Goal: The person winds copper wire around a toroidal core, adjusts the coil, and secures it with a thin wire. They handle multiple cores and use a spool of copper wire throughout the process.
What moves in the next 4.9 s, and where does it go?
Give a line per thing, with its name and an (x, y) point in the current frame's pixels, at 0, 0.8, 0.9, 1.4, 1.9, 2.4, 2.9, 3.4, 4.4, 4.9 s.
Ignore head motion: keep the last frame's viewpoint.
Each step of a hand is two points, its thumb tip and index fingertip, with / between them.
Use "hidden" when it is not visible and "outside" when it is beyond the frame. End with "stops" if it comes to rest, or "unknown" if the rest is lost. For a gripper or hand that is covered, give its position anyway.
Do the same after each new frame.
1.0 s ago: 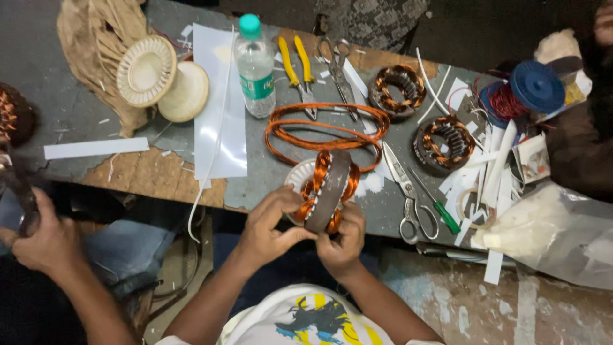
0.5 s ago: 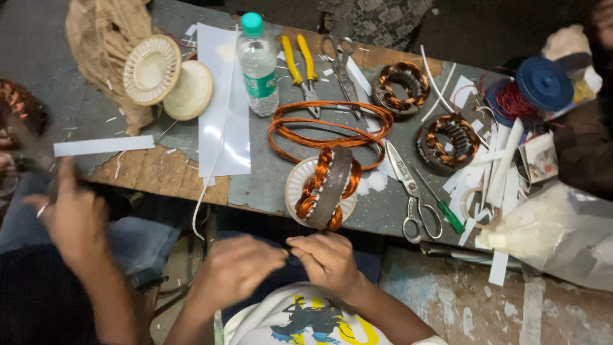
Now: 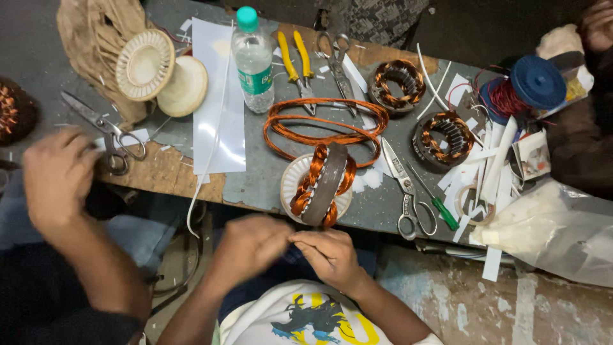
upright stator core with thick copper windings: (324, 185) (324, 185) (324, 185) (324, 185) (324, 185) (324, 185) (324, 185) (324, 185) (297, 178) (295, 182)
green-handled screwdriver: (433, 196) (433, 196) (433, 196) (433, 196) (433, 196) (433, 196) (433, 196) (422, 192) (352, 205) (355, 200)
left hand: (283, 242)/(282, 237) (288, 239)/(285, 234) (289, 240)/(287, 236) (275, 228)/(276, 221) (280, 247)/(276, 245) (281, 246)/(281, 233) (266, 252)/(264, 234) (254, 239)/(244, 202) (290, 228)/(265, 171) (288, 225)/(273, 184)
right hand: (299, 243)/(295, 235) (302, 240)/(297, 233) (301, 238)/(297, 232) (295, 242)/(296, 236) (293, 242)/(293, 234) (293, 245)/(292, 238) (289, 254)/(281, 242) (415, 197)/(420, 187) (340, 220)/(320, 198) (340, 216)/(321, 196)

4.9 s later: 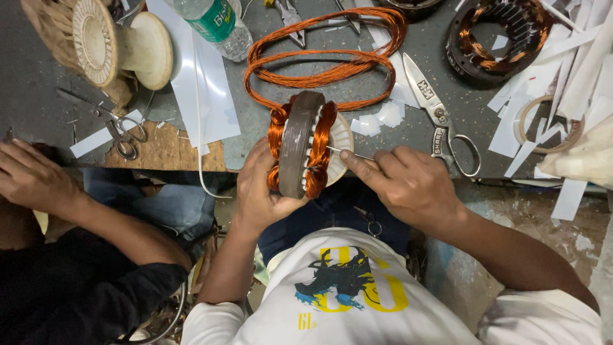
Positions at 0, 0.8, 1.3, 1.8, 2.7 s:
upright stator core with thick copper windings: (301, 145) (303, 150) (305, 149) (308, 129) (301, 132)
green-handled screwdriver: (377, 162) (377, 165) (382, 171) (424, 154) (412, 135)
left hand: (315, 187)/(283, 147) (312, 190)/(292, 157) (284, 198)/(266, 144) (317, 117)/(311, 60) (296, 111)/(303, 81)
right hand: (374, 172)/(342, 153) (372, 174)/(337, 152) (372, 166)/(334, 147) (405, 156)/(372, 134) (380, 138)/(344, 119)

